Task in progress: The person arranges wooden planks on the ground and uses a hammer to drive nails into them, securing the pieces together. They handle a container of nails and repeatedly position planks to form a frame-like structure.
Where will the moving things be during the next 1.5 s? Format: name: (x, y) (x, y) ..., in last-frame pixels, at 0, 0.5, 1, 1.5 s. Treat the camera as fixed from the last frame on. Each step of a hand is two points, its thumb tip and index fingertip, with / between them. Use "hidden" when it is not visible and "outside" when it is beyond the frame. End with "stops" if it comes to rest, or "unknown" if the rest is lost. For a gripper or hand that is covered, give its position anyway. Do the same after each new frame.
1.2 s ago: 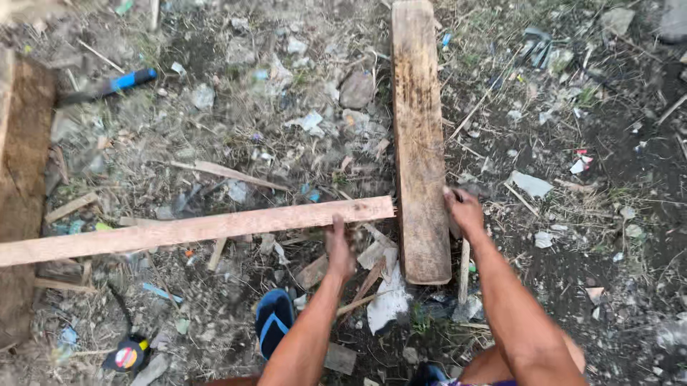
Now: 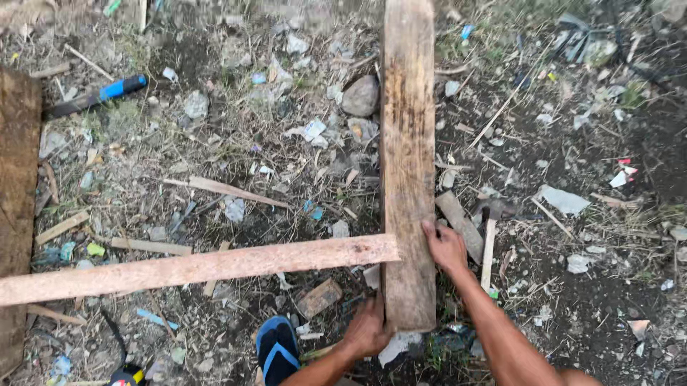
rounded gray-brown rock: (361, 95) (361, 95) (364, 104) (545, 126)
left hand: (400, 317)/(383, 298) (365, 120)/(359, 88) (363, 115)/(354, 82) (442, 147)/(443, 145)
right hand: (427, 214)/(436, 213) (393, 177)/(395, 161) (393, 174)/(396, 160) (440, 213)/(446, 205)

